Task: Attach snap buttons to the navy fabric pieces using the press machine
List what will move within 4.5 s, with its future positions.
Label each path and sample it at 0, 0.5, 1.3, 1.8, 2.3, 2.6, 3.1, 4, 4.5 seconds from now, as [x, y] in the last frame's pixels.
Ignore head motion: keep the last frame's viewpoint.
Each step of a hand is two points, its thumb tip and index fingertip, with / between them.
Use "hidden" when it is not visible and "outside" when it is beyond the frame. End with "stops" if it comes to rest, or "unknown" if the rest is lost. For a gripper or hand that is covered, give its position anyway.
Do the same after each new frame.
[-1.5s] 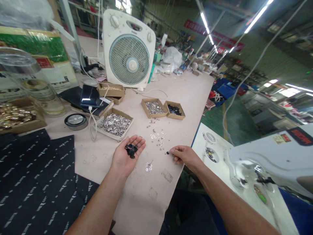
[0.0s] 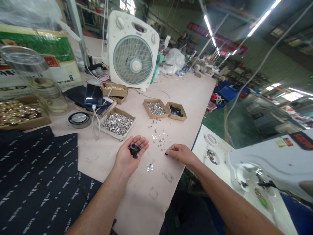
right hand: [167, 152]/[168, 153] [168, 149]/[166, 149] [165, 149]/[165, 150] [162, 146]/[161, 146] [133, 152]/[131, 152] [136, 150]/[132, 151] [168, 145]/[170, 146] [164, 147]/[166, 147] [165, 147]/[166, 147]

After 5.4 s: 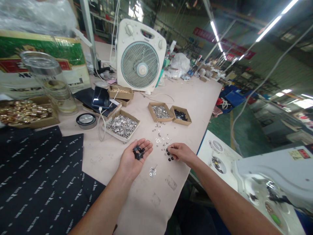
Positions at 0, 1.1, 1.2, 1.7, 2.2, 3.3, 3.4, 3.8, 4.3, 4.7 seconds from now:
right hand: [167, 149]/[169, 152] [172, 147]/[173, 148] [173, 147]/[173, 147] [171, 148]/[171, 147] [167, 147]/[169, 148] [174, 148]/[174, 144] [173, 146]/[173, 143] [176, 140]/[176, 137] [171, 142]/[171, 138] [169, 141]/[168, 140]

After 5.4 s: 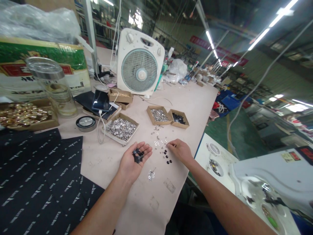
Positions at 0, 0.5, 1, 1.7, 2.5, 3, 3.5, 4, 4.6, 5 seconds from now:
handful of black snap caps: [138, 155] [138, 156] [138, 155] [139, 156] [139, 155] [138, 156] [139, 156] [133, 151] [133, 151] [137, 155]
right hand: [169, 145]/[168, 146] [176, 148]/[175, 151] [178, 154]/[175, 153] [178, 155]/[178, 157] [175, 150]/[174, 150] [174, 151]/[173, 152] [176, 150]/[175, 152] [133, 159]/[131, 158] [135, 157]/[131, 158] [171, 144]/[171, 142]

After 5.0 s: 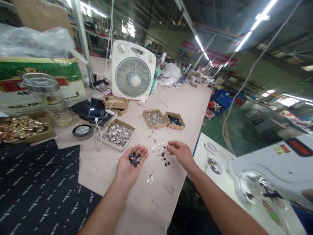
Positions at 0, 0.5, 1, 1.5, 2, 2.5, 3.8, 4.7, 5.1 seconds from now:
right hand: [168, 146]/[167, 144] [165, 147]/[163, 145] [164, 149]/[164, 149] [165, 149]/[166, 152] [162, 154]/[161, 157] [160, 153]/[159, 155] [154, 153]/[153, 157] [161, 150]/[161, 152] [157, 152]/[158, 153]

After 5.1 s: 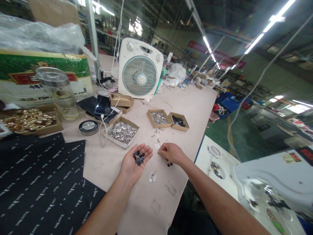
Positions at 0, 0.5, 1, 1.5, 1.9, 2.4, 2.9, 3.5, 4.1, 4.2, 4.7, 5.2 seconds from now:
right hand: [161, 152]/[161, 153] [166, 150]/[166, 151] [164, 149]/[162, 150] [137, 160]/[134, 160] [142, 158]/[140, 159] [149, 153]/[145, 154] [162, 155]/[162, 156] [159, 157]/[158, 158] [162, 156]/[159, 158] [163, 154]/[161, 156] [167, 158]/[165, 162] [167, 159]/[166, 162]

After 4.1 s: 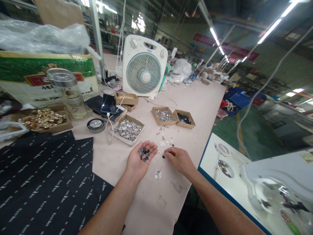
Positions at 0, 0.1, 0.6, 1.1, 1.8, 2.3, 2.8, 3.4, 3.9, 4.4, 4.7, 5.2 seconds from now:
right hand: [167, 153]/[165, 155] [169, 152]/[167, 154] [172, 156]/[171, 159] [172, 157]/[172, 160] [173, 154]/[173, 158] [172, 156]/[172, 159] [173, 154]/[174, 158] [170, 153]/[172, 158] [171, 153]/[171, 156] [173, 147]/[170, 146] [170, 147]/[167, 149] [169, 148]/[167, 150]

